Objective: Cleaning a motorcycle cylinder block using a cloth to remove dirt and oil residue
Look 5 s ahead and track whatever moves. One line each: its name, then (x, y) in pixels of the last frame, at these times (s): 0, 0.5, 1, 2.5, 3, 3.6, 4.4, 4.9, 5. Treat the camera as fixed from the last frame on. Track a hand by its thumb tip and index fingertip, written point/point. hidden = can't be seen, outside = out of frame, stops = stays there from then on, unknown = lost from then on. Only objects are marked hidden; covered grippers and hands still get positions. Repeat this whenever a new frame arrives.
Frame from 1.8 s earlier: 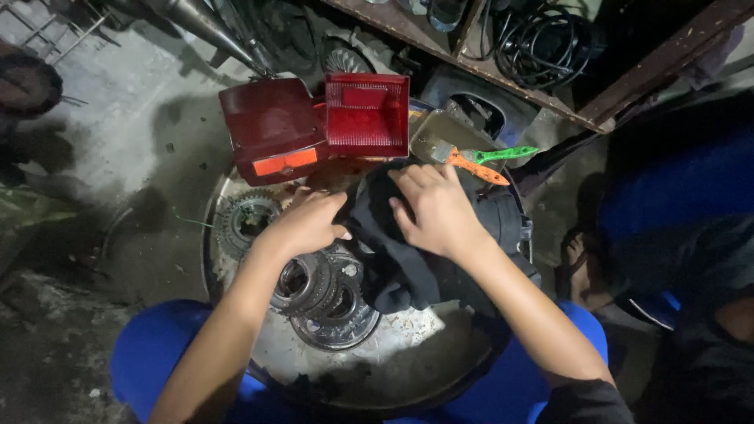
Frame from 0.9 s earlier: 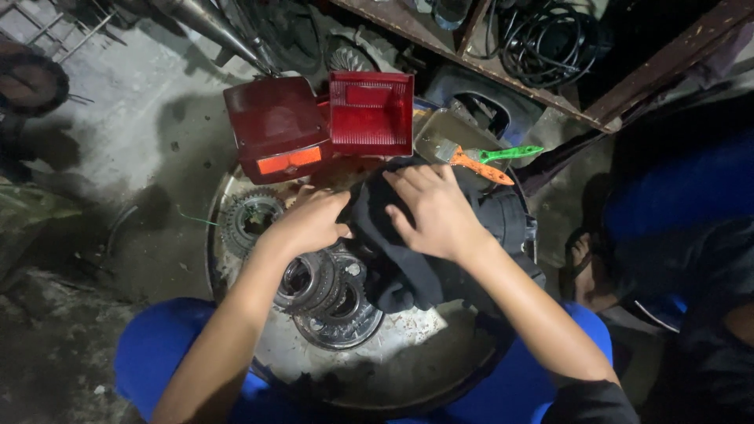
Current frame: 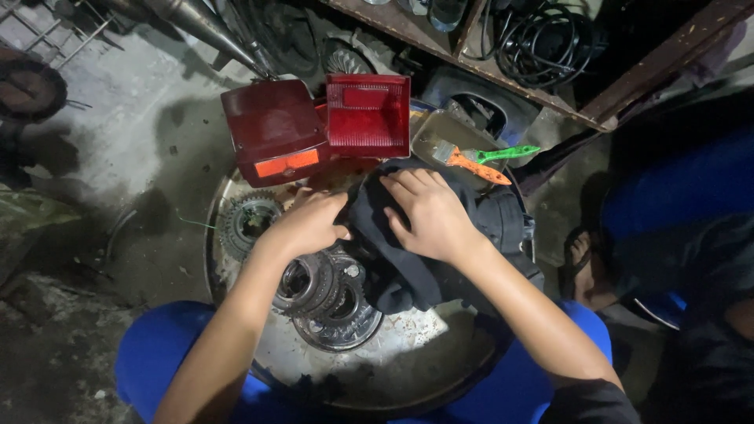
dark grey cloth: (417, 246) (417, 248) (419, 248) (420, 241) (424, 241) (427, 240) (434, 238) stops
left hand: (348, 234)/(352, 206) (345, 234)/(347, 205) (346, 236)/(345, 201) (333, 229)/(349, 202) stops
right hand: (390, 213)/(386, 186) (391, 212)/(387, 187) (389, 217)/(388, 187) (375, 238)/(368, 206) (376, 247)/(373, 213) (380, 257)/(378, 226) (386, 270)/(396, 254) (393, 275)/(408, 264) (392, 279)/(406, 263)

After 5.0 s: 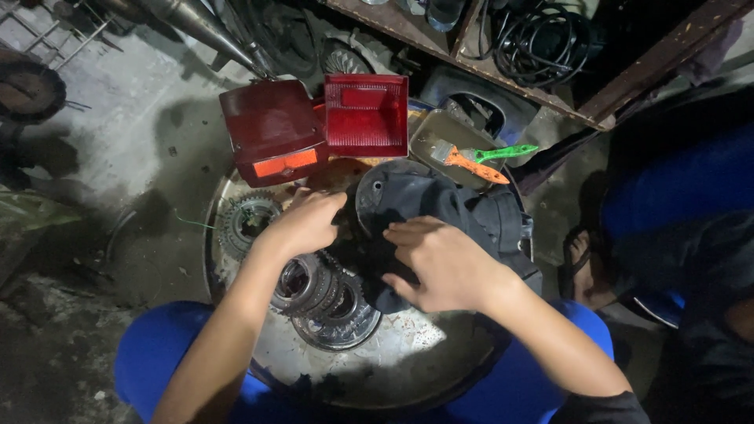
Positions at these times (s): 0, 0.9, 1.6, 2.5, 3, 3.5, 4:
dark grey cloth: (434, 238) (426, 239) (415, 238) (416, 247) (419, 249) (427, 251) (419, 248)
left hand: (327, 228)/(344, 209) (333, 228)/(350, 202) (347, 235)/(344, 214) (341, 236)/(343, 213) stops
right hand: (389, 279)/(403, 262) (377, 238)/(391, 237) (377, 222)/(373, 193) (406, 207)/(414, 180) (400, 214)/(416, 184) (403, 243)/(426, 206) (389, 229)/(398, 187)

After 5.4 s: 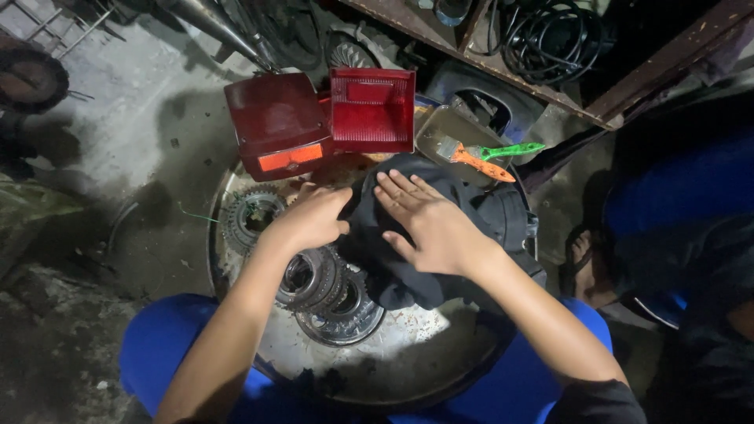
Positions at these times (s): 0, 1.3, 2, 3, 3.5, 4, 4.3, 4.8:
right hand: (384, 238)/(377, 190) (371, 243)/(378, 183) (392, 232)/(416, 182) (365, 241)/(365, 187) (382, 252)/(419, 193) (366, 295)/(382, 221) (361, 257)/(369, 194) (388, 226)/(415, 175)

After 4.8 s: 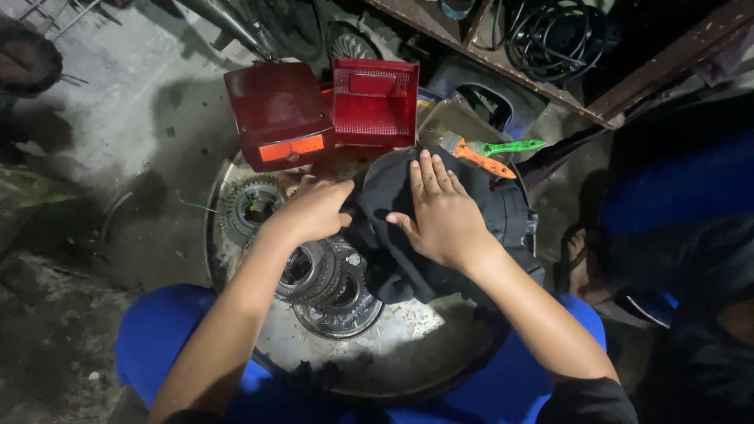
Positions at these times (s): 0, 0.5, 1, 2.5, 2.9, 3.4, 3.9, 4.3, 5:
dark grey cloth: (424, 231) (426, 225) (443, 230) (434, 230) (422, 229) (422, 224) (438, 227) (430, 224) (429, 233)
right hand: (388, 219)/(416, 168) (365, 249)/(368, 183) (392, 282)/(395, 222) (373, 263)/(376, 199) (394, 210)/(405, 164) (384, 222)/(395, 167) (385, 273)/(381, 213) (380, 232)/(381, 182) (389, 224)/(416, 169)

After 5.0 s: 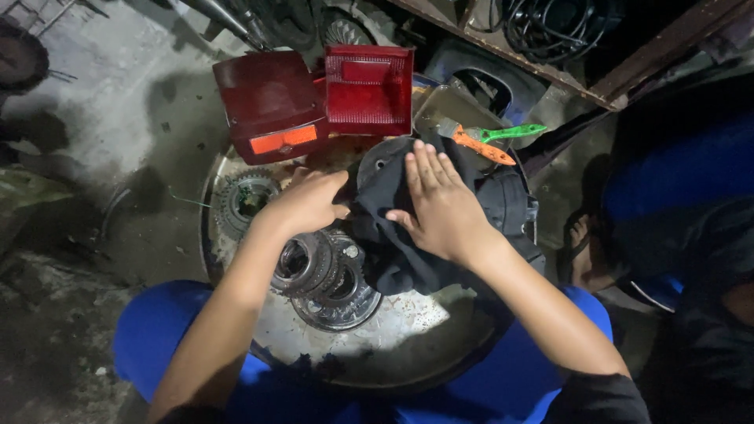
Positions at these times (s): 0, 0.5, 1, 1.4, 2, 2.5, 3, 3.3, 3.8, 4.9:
dark grey cloth: (424, 224) (428, 215) (440, 226) (439, 222) (418, 217) (422, 221) (427, 217) (434, 221) (420, 215) (420, 218)
right hand: (383, 215)/(409, 158) (368, 254)/(370, 187) (407, 282)/(406, 222) (369, 273)/(368, 203) (386, 210)/(395, 157) (389, 214)/(403, 158) (365, 257)/(364, 189) (376, 273)/(373, 206) (370, 219)/(366, 169) (372, 230)/(371, 170)

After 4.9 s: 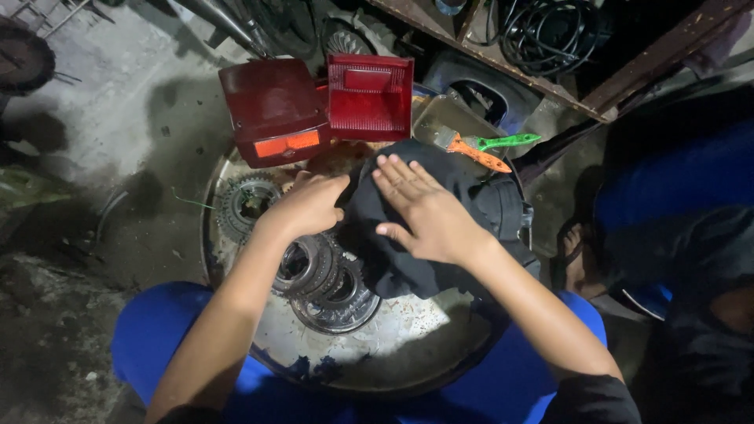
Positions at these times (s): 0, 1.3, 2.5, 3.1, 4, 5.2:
right hand: (375, 231)/(375, 173) (380, 218)/(375, 171) (388, 239)/(378, 192) (378, 219)/(369, 172) (391, 244)/(383, 192) (376, 259)/(367, 202)

